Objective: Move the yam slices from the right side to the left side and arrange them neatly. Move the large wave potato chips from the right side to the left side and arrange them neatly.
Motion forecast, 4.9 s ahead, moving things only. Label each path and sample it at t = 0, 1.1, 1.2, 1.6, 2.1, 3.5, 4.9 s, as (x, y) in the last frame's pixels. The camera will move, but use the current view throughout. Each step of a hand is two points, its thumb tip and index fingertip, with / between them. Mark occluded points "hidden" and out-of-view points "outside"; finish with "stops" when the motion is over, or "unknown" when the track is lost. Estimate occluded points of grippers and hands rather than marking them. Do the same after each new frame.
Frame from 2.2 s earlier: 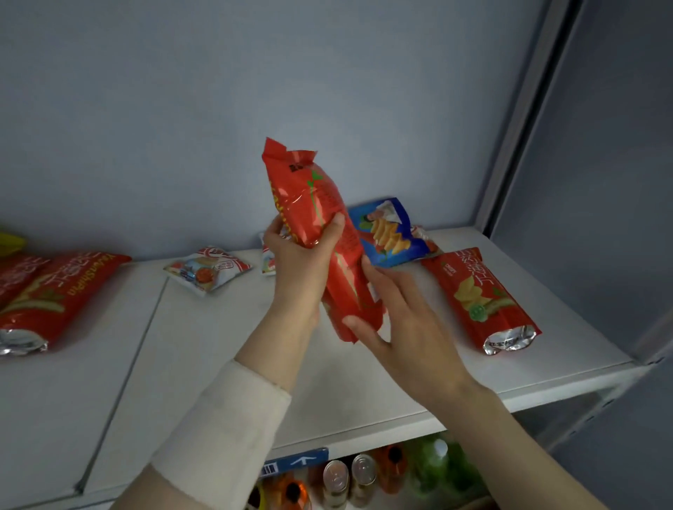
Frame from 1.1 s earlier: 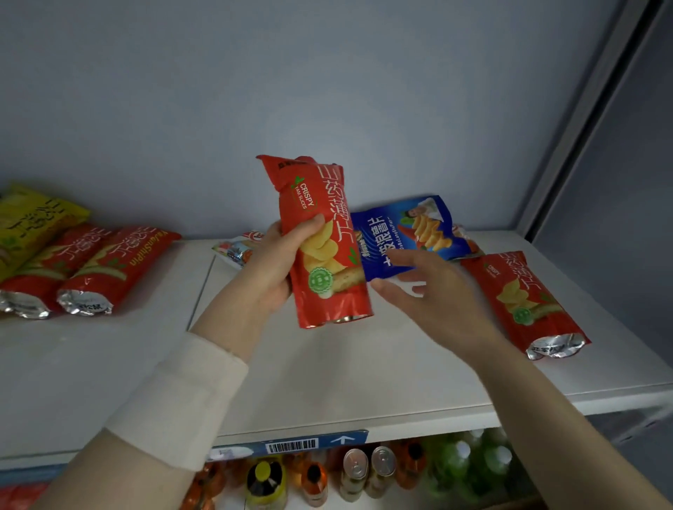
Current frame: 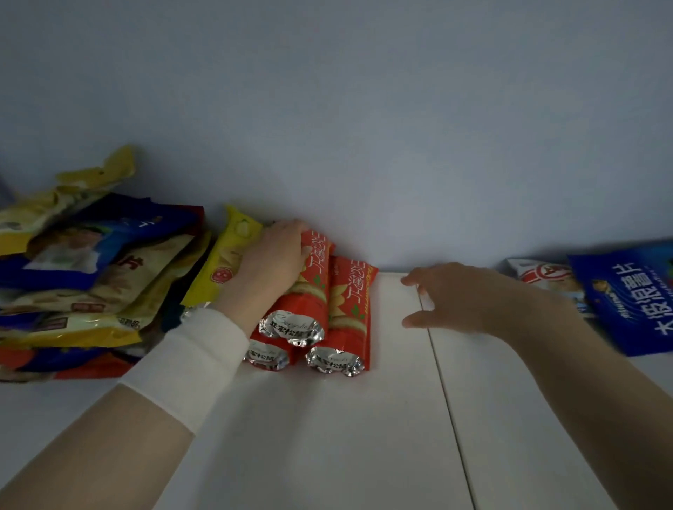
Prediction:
red yam slices bag: (303, 286) hidden hidden hidden hidden (303, 269) (303, 269)
red yam slices bag: hidden outside outside outside outside (668, 344) (271, 251)
left hand: (308, 242)/(303, 225) outside outside outside outside outside/(670, 302) (356, 178)/(316, 154)
right hand: (395, 317)/(391, 271) outside outside outside outside outside (503, 283)/(497, 241)

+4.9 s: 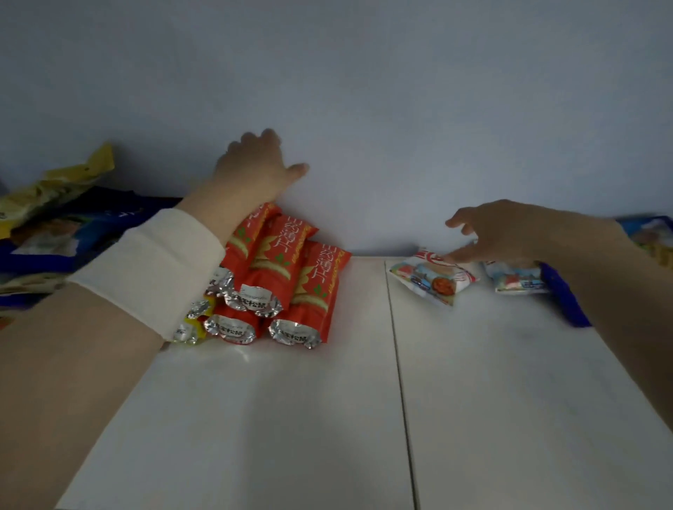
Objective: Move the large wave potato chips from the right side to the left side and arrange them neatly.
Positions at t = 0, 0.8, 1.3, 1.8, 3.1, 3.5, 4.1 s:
blue wave potato chips bag: (599, 263) (631, 273) outside outside (487, 180) (208, 153) (207, 210)
left hand: (307, 164)/(273, 143) (575, 293)/(542, 259) outside outside (463, 179)/(446, 174) (178, 121)/(181, 134) (182, 191)/(168, 179)
right hand: (439, 258)/(441, 220) outside outside outside (570, 253)/(570, 230) (329, 213)/(328, 180) (255, 202)/(269, 174)

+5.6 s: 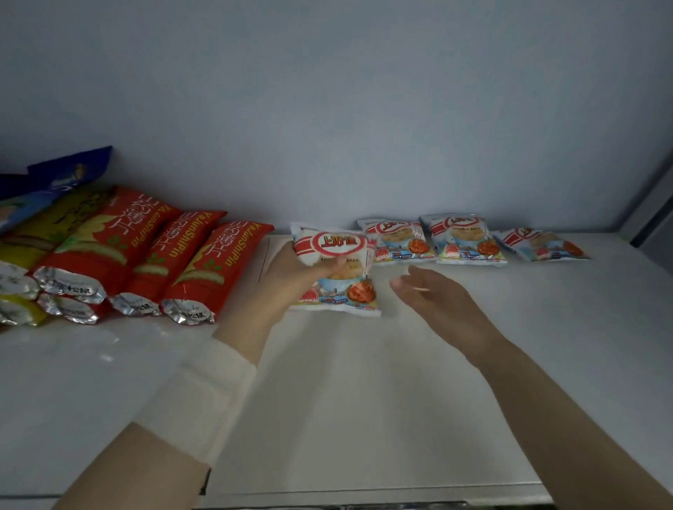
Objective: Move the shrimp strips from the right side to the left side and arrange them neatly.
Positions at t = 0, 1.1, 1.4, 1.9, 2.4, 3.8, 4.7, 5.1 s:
small white shrimp strips bag: (334, 270) (387, 267) (397, 273) (196, 353) outside outside stops
left hand: (348, 262)/(342, 250) (367, 245)/(385, 235) (356, 256)/(369, 270) (173, 324)/(189, 318) outside (54, 354)/(71, 315) (398, 233)/(360, 226) (392, 239)/(364, 237)
right hand: (388, 275)/(403, 260) (430, 285)/(409, 273) (404, 295)/(413, 281) (209, 414)/(197, 348) outside (66, 404)/(115, 340) (425, 305)/(435, 270) (435, 284)/(439, 258)

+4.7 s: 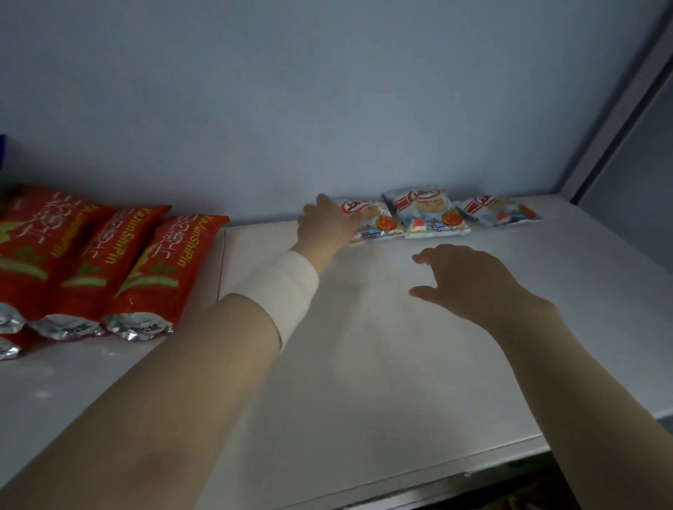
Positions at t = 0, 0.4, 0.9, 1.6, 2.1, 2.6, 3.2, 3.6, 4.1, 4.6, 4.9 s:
small white shrimp strips bag: (368, 220) (362, 224) (404, 254) (364, 269) (404, 254) (342, 288) outside outside outside stops
left hand: (365, 212)/(324, 208) (359, 219)/(328, 220) (379, 245)/(354, 217) (358, 241)/(367, 236) (358, 238)/(330, 222) (335, 250)/(336, 243) outside outside outside (241, 351)/(228, 308) (385, 293)/(372, 272)
right hand: (404, 284)/(409, 247) (411, 261)/(411, 234) (414, 261)/(407, 262) (418, 286)/(424, 247) (427, 276)/(432, 263) (356, 363)/(344, 307) (89, 448)/(91, 368) outside outside (299, 373)/(295, 316) (455, 321)/(440, 278)

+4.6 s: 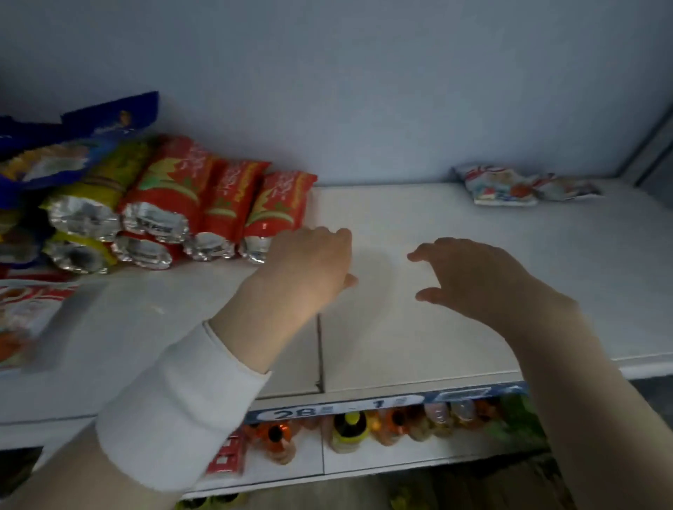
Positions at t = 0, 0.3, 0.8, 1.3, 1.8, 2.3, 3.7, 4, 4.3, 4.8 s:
small white shrimp strips bag: (496, 185) (496, 185) (496, 185) (486, 187) (531, 208) (502, 218) (270, 281) (139, 315) (130, 315) (121, 313)
left hand: (361, 264)/(346, 233) (468, 236)/(455, 220) (493, 180)/(466, 168) (488, 178)/(455, 171) (525, 206)/(489, 184) (513, 188)/(516, 182) (259, 254)/(260, 250) (119, 280)/(97, 267) (101, 280)/(79, 254) (173, 280)/(167, 245)
right hand: (407, 284)/(400, 244) (530, 262)/(515, 229) (569, 211)/(549, 197) (561, 211)/(554, 184) (549, 214)/(551, 210) (558, 222)/(575, 183) (334, 303)/(319, 256) (171, 326)/(168, 273) (141, 316)/(151, 265) (247, 307)/(255, 257)

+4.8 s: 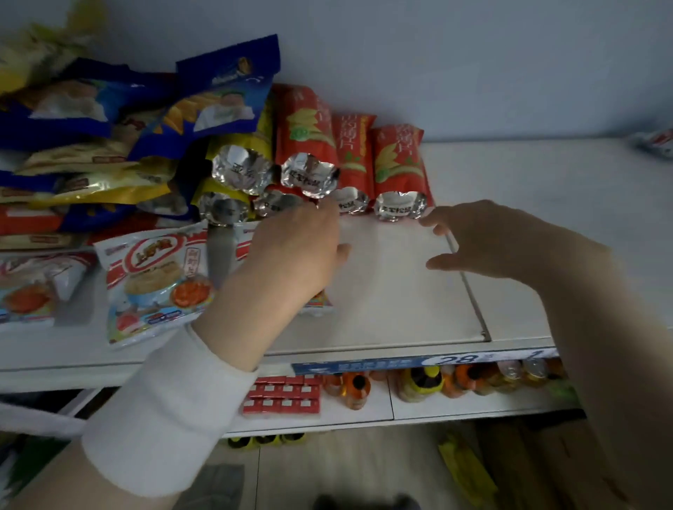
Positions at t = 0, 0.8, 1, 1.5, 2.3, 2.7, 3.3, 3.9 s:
small white shrimp strips bag: (654, 142) (654, 142) (654, 142) (660, 156) outside outside outside (658, 180)
left hand: (350, 232)/(334, 199) (654, 183)/(651, 168) (663, 161)/(656, 145) (659, 142)/(604, 122) outside outside outside (664, 155)/(668, 154)
right hand: (420, 260)/(414, 212) outside outside outside outside outside outside outside

